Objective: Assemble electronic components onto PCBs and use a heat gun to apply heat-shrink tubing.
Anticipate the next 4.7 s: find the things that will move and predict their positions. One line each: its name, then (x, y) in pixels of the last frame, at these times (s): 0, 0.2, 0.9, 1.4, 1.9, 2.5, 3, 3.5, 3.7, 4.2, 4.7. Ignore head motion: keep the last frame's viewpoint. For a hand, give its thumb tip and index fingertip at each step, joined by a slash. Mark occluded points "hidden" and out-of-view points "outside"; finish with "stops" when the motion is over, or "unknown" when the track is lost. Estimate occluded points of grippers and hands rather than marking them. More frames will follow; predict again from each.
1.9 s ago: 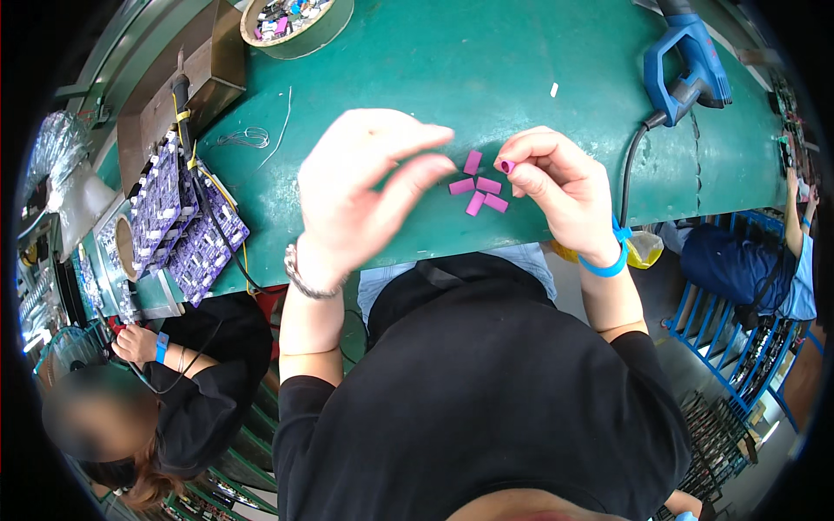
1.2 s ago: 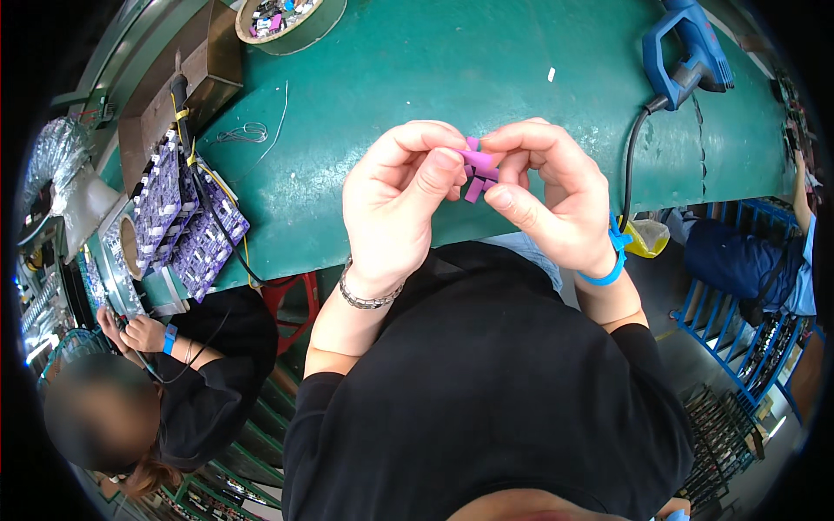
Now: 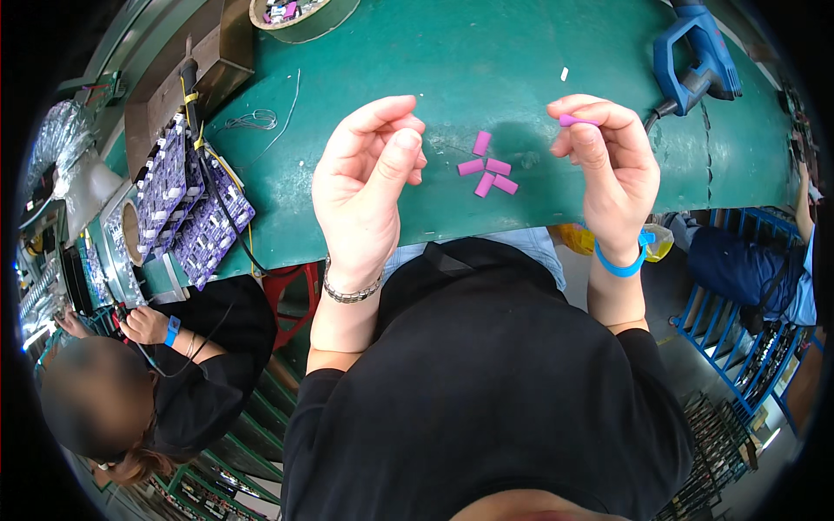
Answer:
pink heat-shrink sleeve: (577, 121) (572, 115) hidden hidden hidden (552, 112) (550, 107) (553, 105) (557, 110) (556, 100) (555, 89)
green circuit board with red wires: hidden hidden hidden hidden hidden hidden hidden hidden (102, 63) (126, 18) hidden
left hand: (407, 136)/(404, 98) (417, 147)/(410, 109) (436, 142)/(442, 119) (446, 141)/(453, 120) (478, 139)/(488, 123) (483, 143)/(491, 128) (456, 136)/(461, 116) unknown
right hand: (576, 128)/(576, 114) (573, 122)/(579, 116) (564, 112)/(564, 124) (554, 116)/(550, 112) (554, 115)/(549, 101) (561, 114)/(550, 111) (563, 109)/(549, 101) (566, 105)/(552, 104) (568, 106)/(554, 107) (558, 120)/(546, 123) (560, 92)/(549, 82)

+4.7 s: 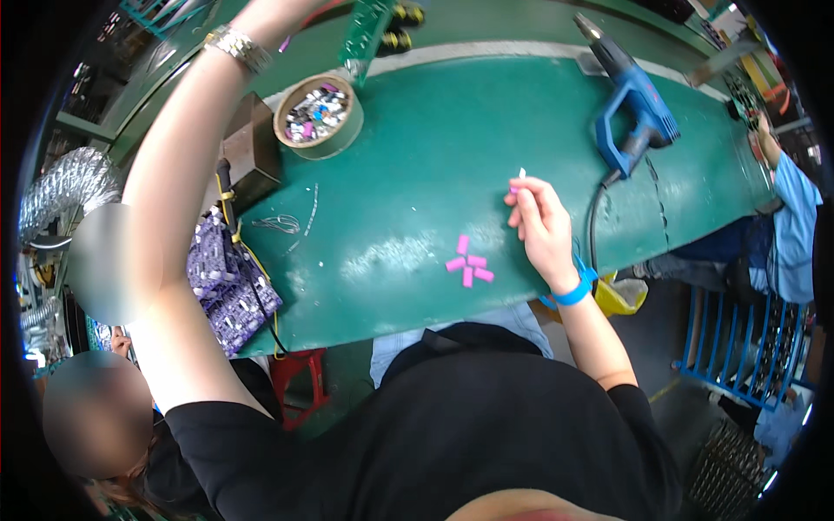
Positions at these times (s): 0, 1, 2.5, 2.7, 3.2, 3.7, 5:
pink heat-shrink sleeve: (513, 190) (516, 163) (513, 138) (514, 133) (516, 131) (508, 152) (484, 215)
green circuit board with red wires: (370, 31) (453, 190) (467, 173) stops
left hand: outside (454, 173)/(454, 153) (505, 162)/(522, 156) (506, 161)/(522, 156) (508, 160)/(523, 156) (508, 174)/(509, 151) (474, 191)/(473, 180)
right hand: (517, 192)/(508, 185) (522, 157)/(518, 133) (528, 126)/(512, 107) (529, 121)/(514, 108) (532, 122)/(518, 106) (521, 140)/(505, 125) (501, 205)/(500, 193)

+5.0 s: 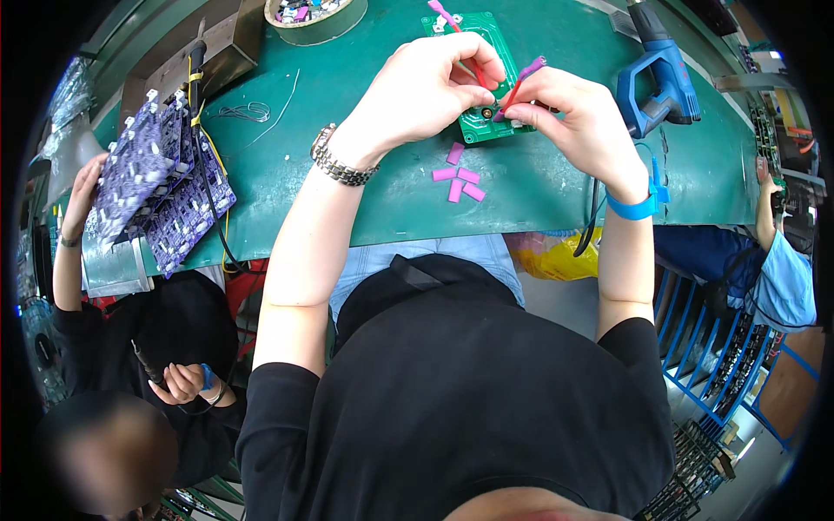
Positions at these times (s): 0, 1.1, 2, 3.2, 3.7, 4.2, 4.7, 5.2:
pink heat-shrink sleeve: (500, 115) (492, 79) (492, 79) (492, 79) (492, 79) (492, 79) (492, 79) (500, 14)
pink heat-shrink sleeve: (444, 173) (450, 169) outside (467, 64) (467, 68) (463, 66) (450, 73) (477, 7)
green circuit board with red wires: (480, 77) (480, 77) (480, 77) (480, 77) (480, 77) (480, 77) (480, 77) outside
left hand: (489, 94)/(491, 82) (442, 173)/(438, 160) outside (461, 66)/(458, 56) (460, 62)/(455, 58) (460, 60)/(456, 51) (433, 49)/(412, 30) outside
right hand: (518, 115)/(518, 103) (521, 99)/(523, 86) (459, 2)/outside (517, 58)/(517, 41) (527, 79)/(530, 61) (510, 82)/(515, 93) (653, 91)/(649, 92) (660, 87)/(654, 95)

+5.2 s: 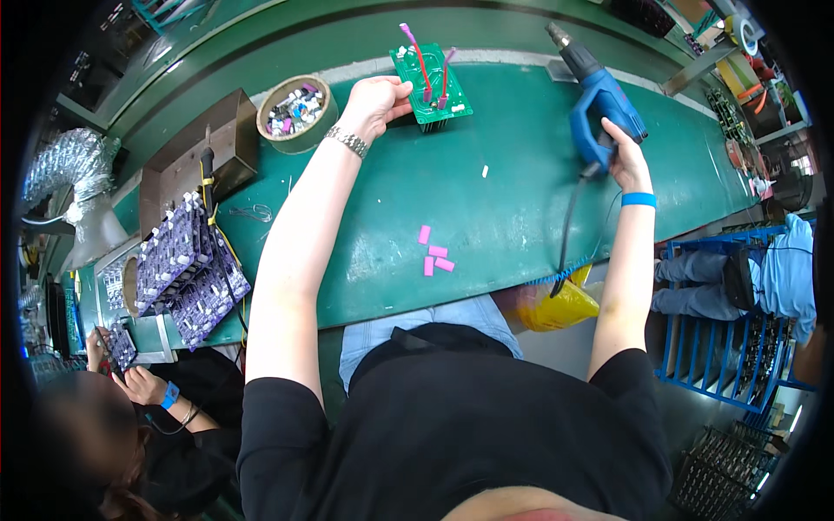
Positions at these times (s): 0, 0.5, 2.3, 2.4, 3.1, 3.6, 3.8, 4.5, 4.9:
blue heat gun: (609, 102) (649, 99) (587, 159) (587, 158) (584, 166) (555, 178) (548, 179) (583, 179) (583, 176)
left hand: (412, 83)/(411, 82) (423, 80)/(418, 64) (389, 60)/(391, 47) stops
right hand: (605, 119)/(603, 129) (642, 167)/(642, 157) (589, 248)/(598, 220) (589, 248)/(597, 224) (585, 254)/(592, 234) (566, 264)/(575, 235) (563, 263)/(574, 231) (588, 262)/(592, 246) (590, 258)/(606, 232)

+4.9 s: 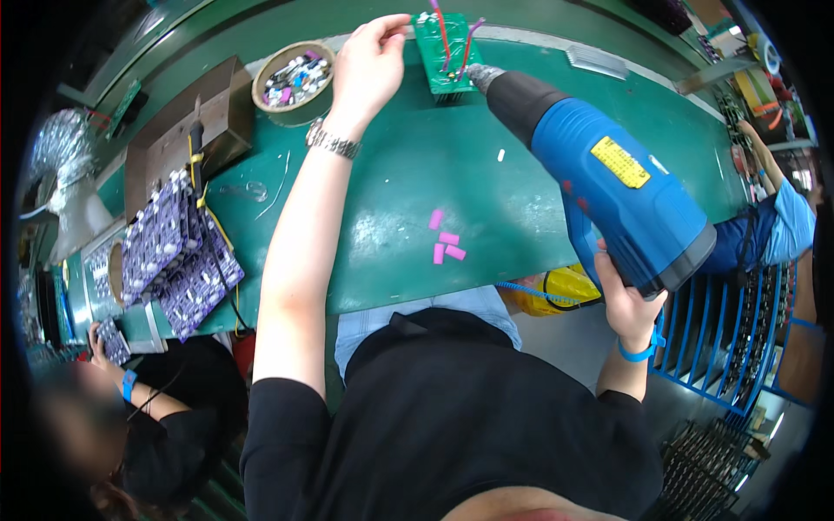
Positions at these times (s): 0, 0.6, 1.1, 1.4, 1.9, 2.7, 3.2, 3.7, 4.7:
pink heat-shrink sleeve: (460, 76) (460, 76) (519, 71) (560, 72) (714, 170) hidden hidden hidden hidden
pink heat-shrink sleeve: (446, 64) (446, 64) (503, 54) (543, 50) (708, 155) hidden hidden hidden hidden
green circuit board with red wires: (447, 53) (447, 53) (433, 73) (523, 69) (702, 164) (688, 149) stops
blue heat gun: (602, 172) (632, 99) stops
left hand: (395, 34)/(401, 20) (386, 32)/(388, 16) (370, 30)/(372, 11) (334, 15)/outside (370, 17)/outside (409, 32)/(411, 15) (437, 49)/(441, 32) (471, 120)/(472, 117) (487, 139)/(482, 140)
right hand: (603, 255)/(621, 231) (631, 117)/(621, 123) (424, 36)/(425, 40) (576, 15)/(564, 17) (721, 138)/(723, 141) (562, 183)/(566, 164) (530, 174)/(533, 159) (531, 173)/(533, 159) (540, 170)/(545, 151)

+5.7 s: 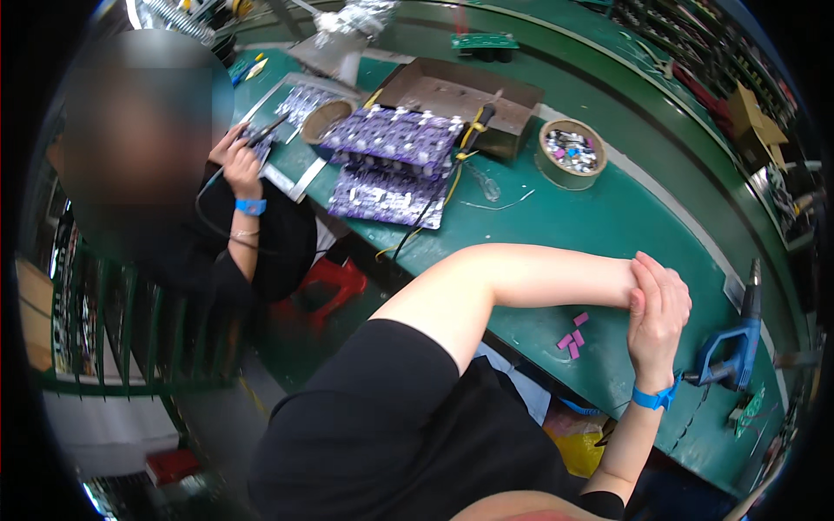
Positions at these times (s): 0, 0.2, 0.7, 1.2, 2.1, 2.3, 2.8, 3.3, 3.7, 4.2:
pink heat-shrink sleeve: (577, 337) (577, 337) (577, 337) (577, 337) (577, 337) (577, 337) (577, 337) (636, 323) (688, 280) (676, 267)
green circuit board with red wires: (485, 44) (485, 44) (485, 44) (485, 44) (589, 67) (657, 136) (655, 275) (652, 256) stops
left hand: (656, 346)/(658, 340) (672, 372)/(672, 367) (687, 317)/(686, 321) (557, 55)/(546, 52) (597, 29)/(592, 35) (660, 72)/(655, 81) (656, 254)/(657, 246) (590, 303)/(602, 295) (646, 282)/(654, 262) (662, 267)/(664, 259)
right hand: (639, 286)/(639, 262) (640, 296)/(642, 260) (653, 288)/(659, 247) (641, 376)/(666, 359) (612, 378)/(615, 371) (615, 371)/(619, 365) (593, 350)/(602, 340) (632, 329)/(639, 313) (689, 287)/(698, 275) (682, 273)/(687, 259)

